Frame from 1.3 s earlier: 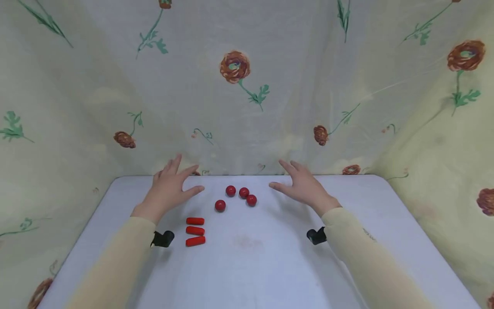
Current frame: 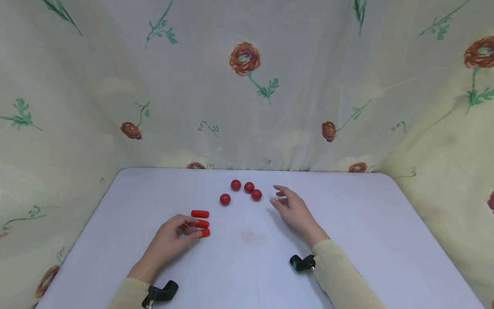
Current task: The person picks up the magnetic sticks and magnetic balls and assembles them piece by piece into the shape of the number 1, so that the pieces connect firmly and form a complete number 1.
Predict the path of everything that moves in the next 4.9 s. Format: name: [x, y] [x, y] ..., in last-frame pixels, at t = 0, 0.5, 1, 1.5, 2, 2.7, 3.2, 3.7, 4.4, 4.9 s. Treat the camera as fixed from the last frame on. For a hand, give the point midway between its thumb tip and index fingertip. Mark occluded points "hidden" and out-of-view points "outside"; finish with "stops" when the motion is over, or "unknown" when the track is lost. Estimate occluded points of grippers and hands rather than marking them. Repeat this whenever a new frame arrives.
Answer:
red magnetic stick: [201, 233] [200, 234] [201, 234] [200, 234] [200, 233] [207, 235] [229, 235] [241, 229] stops
red magnetic ball: [256, 195] [256, 195] [256, 195] [260, 202] [262, 213] [261, 214] [261, 214] [260, 214] [256, 217] [253, 219]
left hand: [208, 224] [209, 230] [210, 230] [209, 230] [209, 229] [217, 231] [237, 231] [248, 226] stops
right hand: [275, 191] [266, 191] [259, 191] [263, 199] [266, 209] [266, 210] [265, 210] [264, 210] [262, 214] [260, 216]

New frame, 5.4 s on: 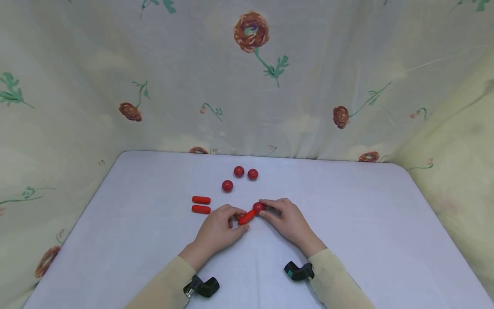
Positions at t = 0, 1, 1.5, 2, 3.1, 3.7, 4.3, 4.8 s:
red magnetic ball: [227, 185] [227, 185] [227, 185] [227, 185] [227, 184] [227, 187] [227, 200] [234, 213]
left hand: [253, 216] [254, 217] [253, 215] [240, 200] [237, 184] [237, 185] [238, 197] [244, 210]

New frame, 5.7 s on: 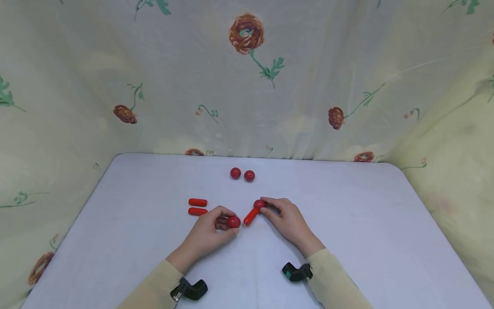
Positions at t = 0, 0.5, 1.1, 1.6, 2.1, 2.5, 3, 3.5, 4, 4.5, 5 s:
red magnetic ball: [234, 222] [236, 226] [238, 228] [240, 227] [241, 227] [243, 227] [243, 226] [243, 227] [243, 226] stops
left hand: [243, 219] [245, 223] [246, 226] [248, 225] [249, 223] [249, 223] [249, 221] [229, 211] [206, 204] [207, 204] [208, 209]

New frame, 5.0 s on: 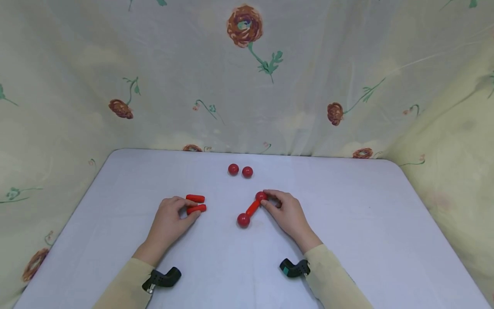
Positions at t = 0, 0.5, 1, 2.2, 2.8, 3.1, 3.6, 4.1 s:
red magnetic stick: [197, 209] [198, 209] [207, 213] [224, 227] [230, 230] stops
left hand: [206, 206] [207, 206] [217, 210] [233, 223] [239, 226] stops

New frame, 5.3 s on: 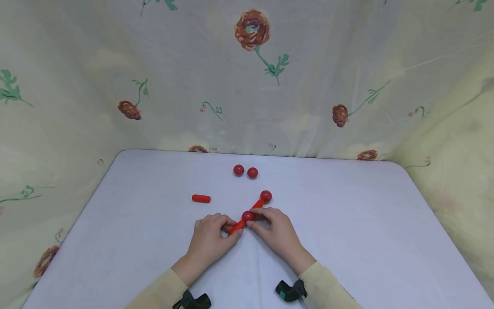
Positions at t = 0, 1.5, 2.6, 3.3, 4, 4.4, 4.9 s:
red magnetic ball: [239, 170] [239, 170] [238, 169] [227, 169] [217, 203] [217, 220] [220, 226]
left hand: [245, 223] [236, 187] [245, 169] [235, 169] [226, 202] [227, 216] [230, 222]

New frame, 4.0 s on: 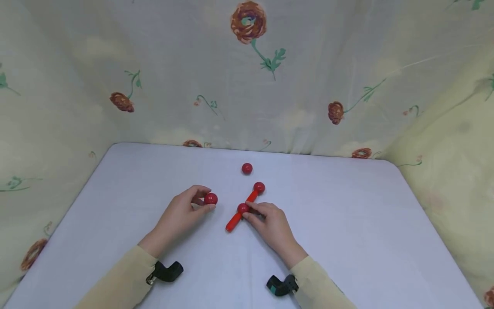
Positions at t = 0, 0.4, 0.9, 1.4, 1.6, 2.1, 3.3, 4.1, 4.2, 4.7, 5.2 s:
red magnetic stick: [252, 197] [252, 196] [252, 196] [252, 196] [252, 196] [252, 195] [253, 196] [255, 195] [256, 194] [263, 191] [266, 188]
red magnetic stick: [233, 221] [233, 222] [233, 222] [234, 221] [234, 220] [234, 221] [234, 219] [237, 219] [237, 217] [245, 212] [249, 209]
red magnetic ball: [259, 188] [258, 188] [259, 187] [258, 187] [258, 186] [259, 187] [259, 186] [262, 186] [263, 186] [270, 182] [272, 179]
red magnetic ball: [242, 209] [243, 208] [243, 209] [243, 208] [243, 207] [243, 208] [244, 207] [246, 206] [247, 206] [255, 201] [257, 198]
red magnetic ball: [211, 199] [210, 216] [213, 222] [215, 229] [216, 230] [219, 232] [223, 232] [225, 231] [226, 229] [235, 225] [238, 221]
left hand: [220, 197] [221, 212] [223, 217] [226, 225] [227, 227] [229, 230] [232, 228] [234, 227] [233, 226] [233, 225] [229, 221]
right hand: [250, 206] [250, 206] [249, 206] [249, 206] [249, 205] [249, 205] [250, 205] [252, 204] [252, 204] [260, 199] [262, 196]

